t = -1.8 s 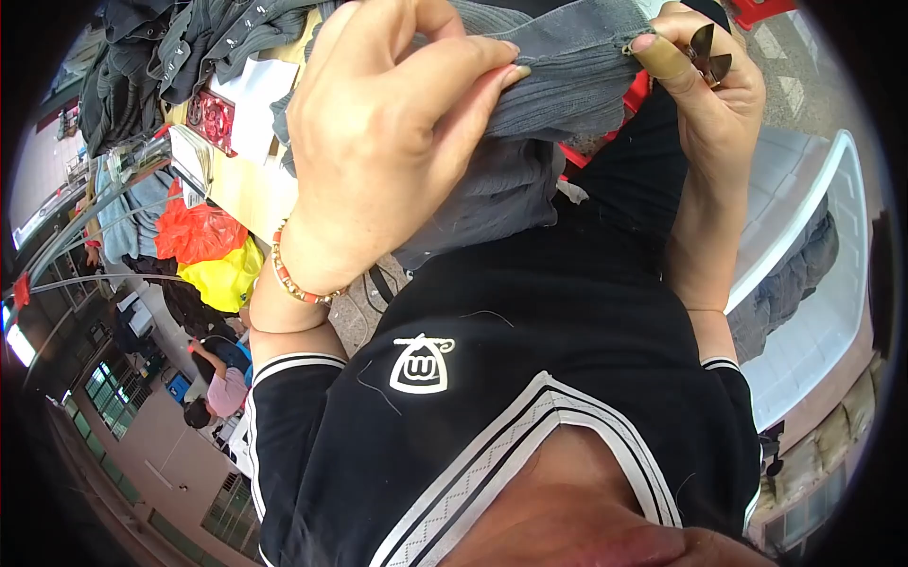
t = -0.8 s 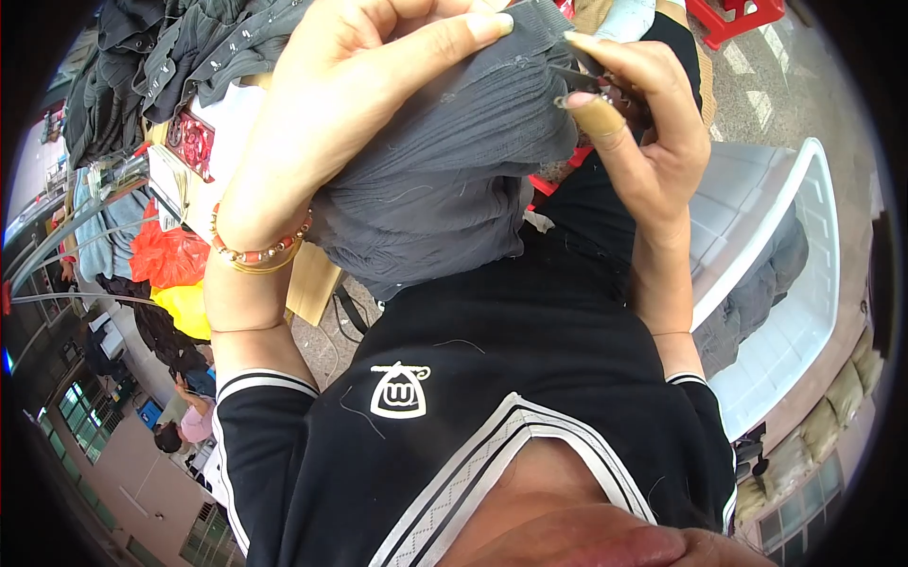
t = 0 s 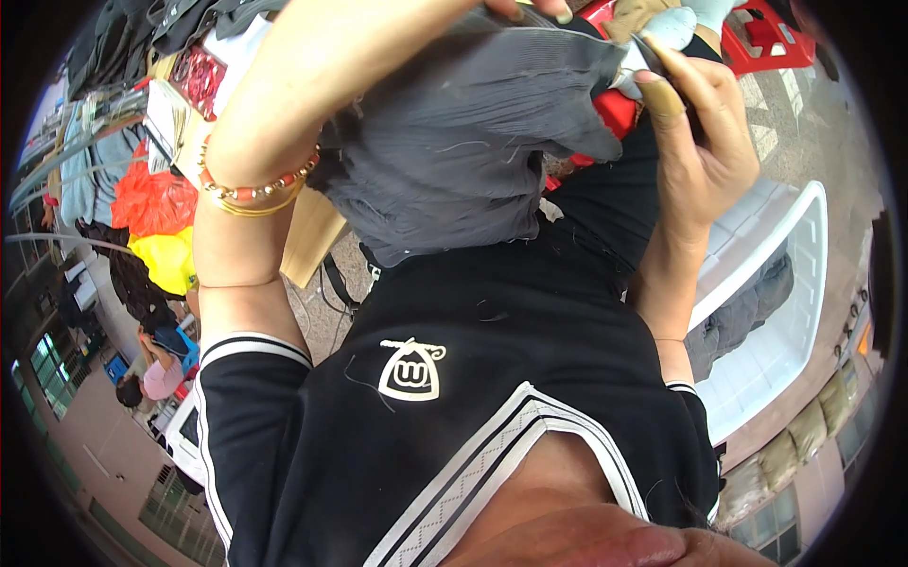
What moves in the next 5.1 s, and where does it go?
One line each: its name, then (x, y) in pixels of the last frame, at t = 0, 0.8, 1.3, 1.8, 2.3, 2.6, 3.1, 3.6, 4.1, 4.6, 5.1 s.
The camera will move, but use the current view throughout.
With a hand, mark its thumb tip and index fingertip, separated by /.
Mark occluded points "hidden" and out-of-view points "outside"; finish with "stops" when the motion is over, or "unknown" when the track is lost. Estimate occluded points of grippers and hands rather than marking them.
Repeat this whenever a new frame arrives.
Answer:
grey ribbed knit garment: (461, 128) (409, 150) (383, 158) (401, 160) (482, 145) (486, 153) (483, 148) (483, 140) (474, 142) (460, 138) (449, 139)
thread snips: (655, 68) (538, 91) (524, 87) (626, 77) (684, 96) (641, 108) (620, 113) (776, 143) (622, 97) (690, 79) (656, 125)
left hand: outside (348, 65)/(362, 59) (237, 135)/(250, 120) (342, 50)/(390, 26) (495, 50)/(514, 27) (470, 42)/(487, 26) (468, 41)/(489, 22) (478, 37)/(500, 18) (483, 7)/(477, 4) outside (376, 78)/(367, 49)
right hand: (638, 78)/(657, 42) (540, 127)/(526, 58) (525, 124)/(511, 55) (561, 86)/(569, 50) (645, 82)/(648, 56) (573, 86)/(580, 55) (552, 91)/(559, 64) (778, 149)/(751, 146) (570, 92)/(566, 36) (677, 77)/(691, 61) (601, 115)/(601, 104)

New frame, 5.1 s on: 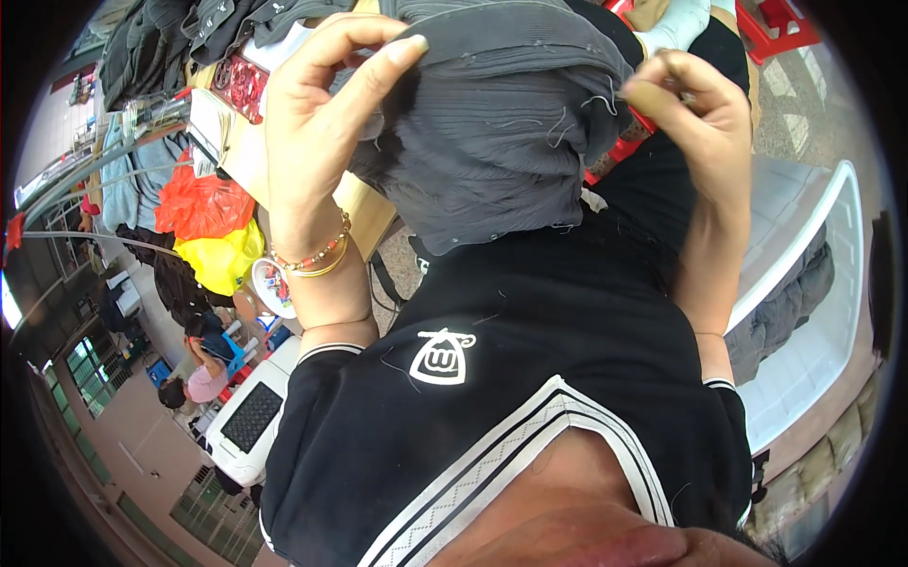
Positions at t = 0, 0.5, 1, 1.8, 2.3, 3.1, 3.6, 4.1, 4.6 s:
grey ribbed knit garment: (490, 120) (484, 122) (490, 119) (478, 123) (443, 136) (468, 121) (468, 121) (476, 119) (459, 124)
thread snips: (681, 96) (674, 95) (803, 117) (710, 54) (691, 51) (689, 52) (687, 54) (689, 60) (687, 62)
left hand: (416, 66)/(405, 41) (374, 32)/(389, 21) (418, 36)/(429, 41) (411, 63)/(430, 38) (353, 91)/(346, 98) (328, 63)/(340, 47) (244, 67)/(262, 40) (391, 62)/(397, 41) (302, 72)/(314, 57)
right hand: (629, 91)/(628, 81) (618, 104)/(626, 88) (755, 107)/(762, 99) (687, 48)/(680, 30) (670, 52)/(661, 29) (666, 52)/(658, 31) (667, 58)/(659, 35) stops

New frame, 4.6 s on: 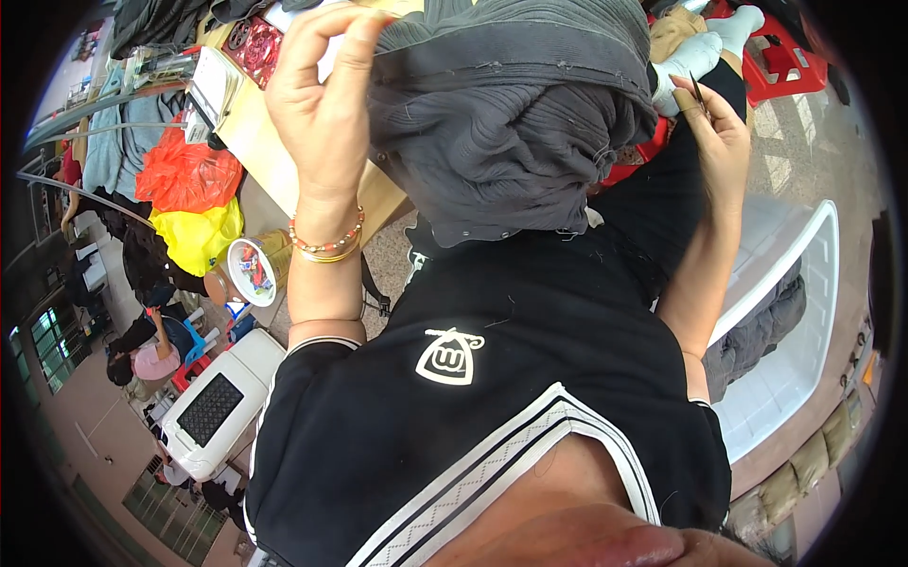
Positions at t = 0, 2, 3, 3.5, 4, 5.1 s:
grey ribbed knit garment: (504, 113) (516, 123) (507, 117) (485, 126) (462, 126) (464, 140)
thread snips: (699, 96) (642, 100) (654, 106) (621, 91) (559, 78) (561, 83)
left hand: (354, 29)/(369, 18) (407, 41)/(417, 38) (405, 40)/(416, 36) (408, 44)/(424, 40) (406, 73)/(427, 54) (441, 64)/(443, 24)
right hand: (681, 96)/(675, 74) (611, 112)/(630, 63) (622, 109)/(638, 66) (600, 110)/(607, 41) (552, 116)/(541, 38) (554, 114)/(539, 53)

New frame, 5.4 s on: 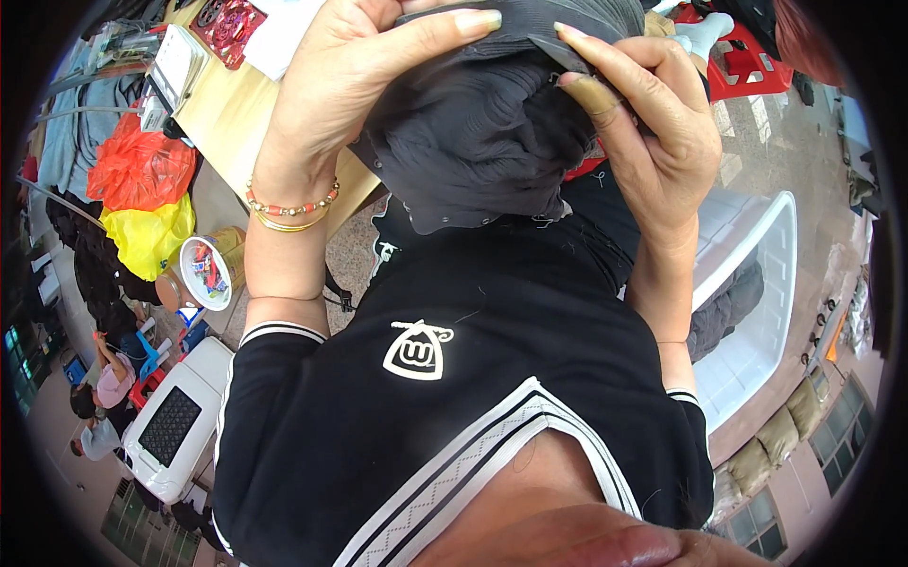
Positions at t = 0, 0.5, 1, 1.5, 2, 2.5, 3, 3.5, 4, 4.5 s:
grey ribbed knit garment: (471, 113) (552, 113) (564, 119) (559, 118) (520, 113) (574, 107) (532, 105) (535, 102) stops
thread snips: (579, 64) (694, 84) (664, 100) (657, 86) (714, 82) (813, 167) (682, 79) (649, 92) stops
left hand: (448, 39)/(457, 6) outside outside outside outside/(655, 2) (641, 76)/(671, 70) (471, 4)/outside outside outside outside
right hand: (567, 86)/(566, 29) (660, 97)/(700, 49) (635, 109)/(681, 79) (631, 104)/(671, 76) (669, 70)/(668, 45) (787, 132)/(780, 115) (667, 85)/(678, 46) (614, 101)/(637, 53) (611, 107)/(647, 47) (609, 107)/(645, 42)

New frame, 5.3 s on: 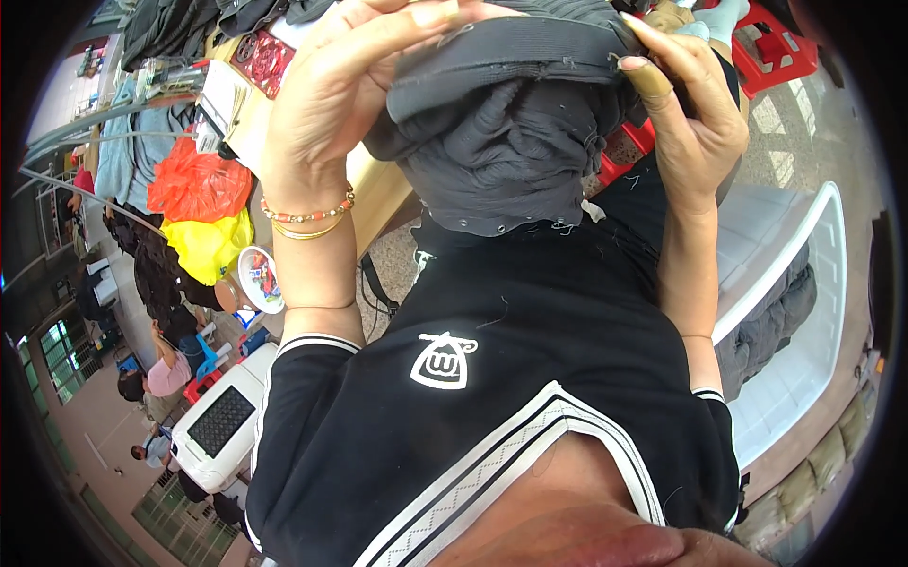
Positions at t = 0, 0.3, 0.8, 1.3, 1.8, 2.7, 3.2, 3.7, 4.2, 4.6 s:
grey ribbed knit garment: (504, 113) (484, 116) (481, 119) (494, 121) (481, 121) (482, 121) (476, 123) (487, 137) (488, 132) (464, 138)
thread snips: (647, 60) (636, 53) (586, 56) (582, 56) (584, 57) (585, 52) (584, 52) (581, 52) (581, 57) (540, 83)
left hand: (411, 18)/outside (394, 43)/outside (402, 63)/(401, 38) (459, 87)/(457, 68) (437, 41)/(434, 24) (376, 40)/(370, 33) (430, 46)/(430, 38) (473, 90)/(445, 81) (474, 75)/(450, 70) (449, 78)/(427, 75)
right hand: (622, 65)/(631, 21) (595, 66)/(616, 12) (572, 78)/(570, 22) (567, 76)/(566, 23) (563, 79)/(563, 24) (565, 80)/(569, 24) (566, 81)/(568, 24) (564, 78)/(566, 22) (568, 78)/(566, 24) (550, 107)/(522, 46)

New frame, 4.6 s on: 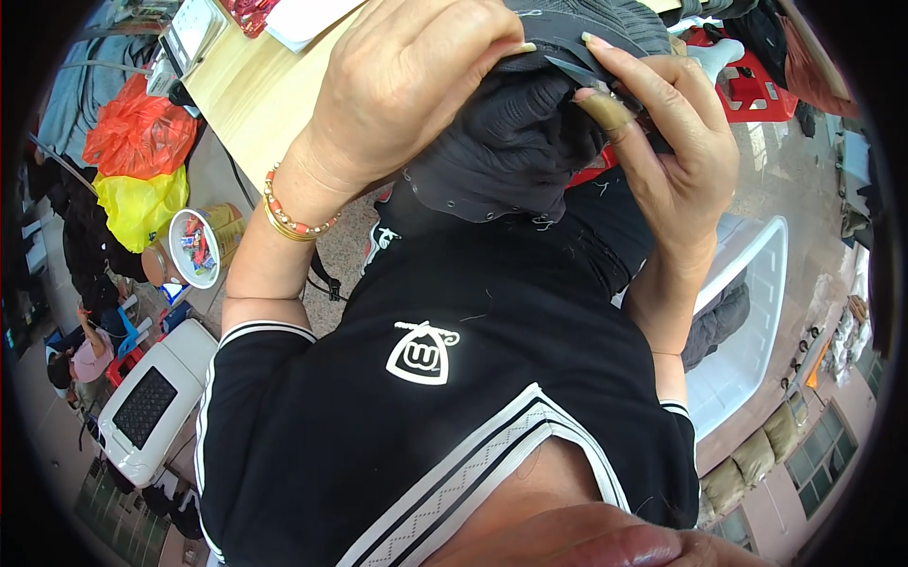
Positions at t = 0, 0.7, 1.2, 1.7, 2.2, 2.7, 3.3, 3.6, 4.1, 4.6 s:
grey ribbed knit garment: (511, 113) (508, 110) (495, 109) (469, 108) (467, 108) (495, 104) (520, 110) (519, 106) (498, 100) (511, 102)
thread snips: (596, 82) (570, 64) (564, 56) (514, 39) (513, 42) (632, 61) (632, 66) stops
left hand: (521, 47)/(517, 35) (479, 40)/(486, 21) (456, 43)/(447, 17) (438, 15)/outside (430, 20)/outside outside (495, 24)/(518, 6) (473, 3)/outside outside (452, 3)/outside
right hand: (592, 107)/(596, 43) (564, 96)/(561, 27) (565, 83)/(552, 29) (526, 67)/(514, 12) (514, 63)/(503, 17) (583, 66)/(605, 4) (582, 70)/(604, 13) (578, 70)/(601, 14) (577, 70)/(601, 13) (581, 72)/(594, 14)

